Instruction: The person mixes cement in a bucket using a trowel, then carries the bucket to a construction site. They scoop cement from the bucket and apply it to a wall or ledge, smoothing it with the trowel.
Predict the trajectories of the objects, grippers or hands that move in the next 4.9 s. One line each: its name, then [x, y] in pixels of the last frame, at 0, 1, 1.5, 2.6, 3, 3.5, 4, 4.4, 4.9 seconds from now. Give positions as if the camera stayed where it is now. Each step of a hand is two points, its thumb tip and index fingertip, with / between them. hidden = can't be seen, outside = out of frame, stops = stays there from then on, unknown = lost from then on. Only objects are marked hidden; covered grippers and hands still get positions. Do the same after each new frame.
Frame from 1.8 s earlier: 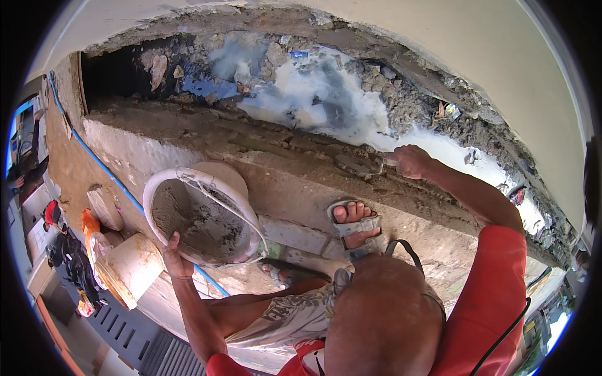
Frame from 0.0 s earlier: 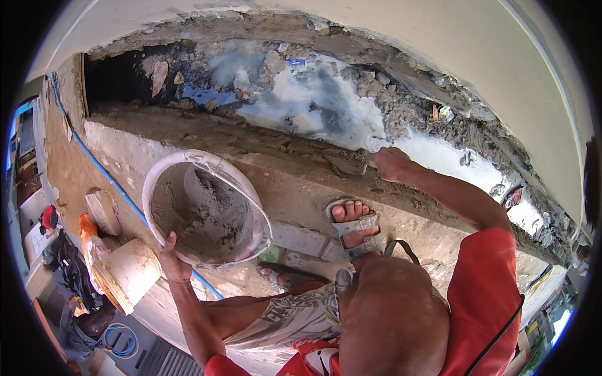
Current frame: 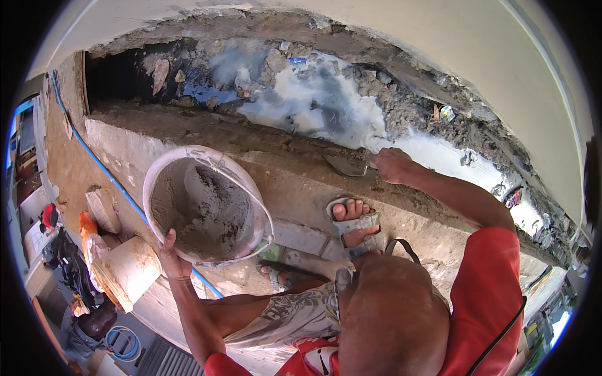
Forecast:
pale pink bucket of cement: [205, 204] [230, 197] [222, 195] [206, 210] [206, 209] [205, 211] [206, 213] [206, 212] [206, 207]
metal trowel with wooden handle: [356, 166] [283, 185] [275, 203] [351, 155] [345, 167] [366, 156] [364, 182] [333, 154] [335, 168]
left hand: [170, 232]/[168, 218] [203, 203]/[187, 177] [183, 200]/[185, 176] [179, 238]/[168, 222] [177, 237]/[168, 222] [178, 237]/[169, 223] [178, 237]/[170, 223] [179, 237]/[169, 221] [177, 235]/[166, 219]
right hand: [385, 172]/[374, 160] [324, 166]/[310, 155] [308, 206]/[292, 187] [380, 160]/[369, 143] [384, 179]/[367, 161] [396, 163]/[385, 149] [404, 193]/[388, 175] [365, 148]/[354, 143] [372, 174]/[359, 160]

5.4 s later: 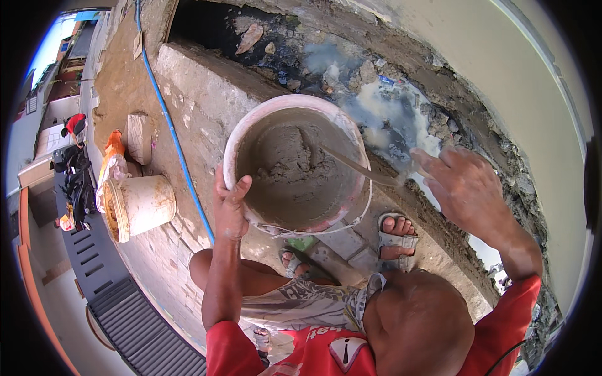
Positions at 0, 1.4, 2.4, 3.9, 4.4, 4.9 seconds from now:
pale pink bucket of cement: [296, 164] [280, 169] [259, 185] stops
metal trowel with wooden handle: [376, 176] [360, 157] [371, 168] [397, 188] [364, 142] [359, 157]
left hand: [250, 179]/[236, 154] [236, 184]/[227, 160] [227, 197]/[220, 177] stops
right hand: [441, 183]/[426, 156] [396, 185]/[386, 161] [403, 175]/[394, 160] [427, 207]/[417, 188] [390, 150]/[383, 139] [394, 177]/[381, 158]

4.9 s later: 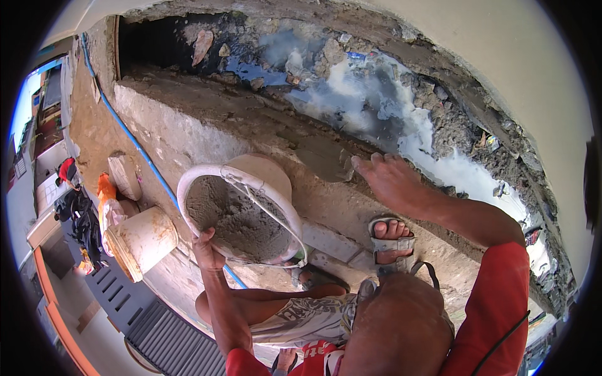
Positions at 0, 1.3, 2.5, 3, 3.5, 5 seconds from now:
pale pink bucket of cement: [241, 210] [263, 197] [285, 202] [264, 192] [241, 196] [240, 198]
metal trowel with wooden handle: [335, 162] [329, 211] [321, 218] [344, 209] [446, 188] [449, 223]
left hand: [212, 233]/[202, 213] [222, 233]/[201, 197] [252, 215]/[234, 182] [215, 224]/[198, 197] [199, 230]/[179, 199] [201, 231]/[181, 201]
right hand: [378, 177]/[360, 158] [414, 208]/[389, 178] [359, 219]/[346, 196] [393, 221]/[378, 195] [466, 202]/[462, 186] [472, 231]/[466, 216]

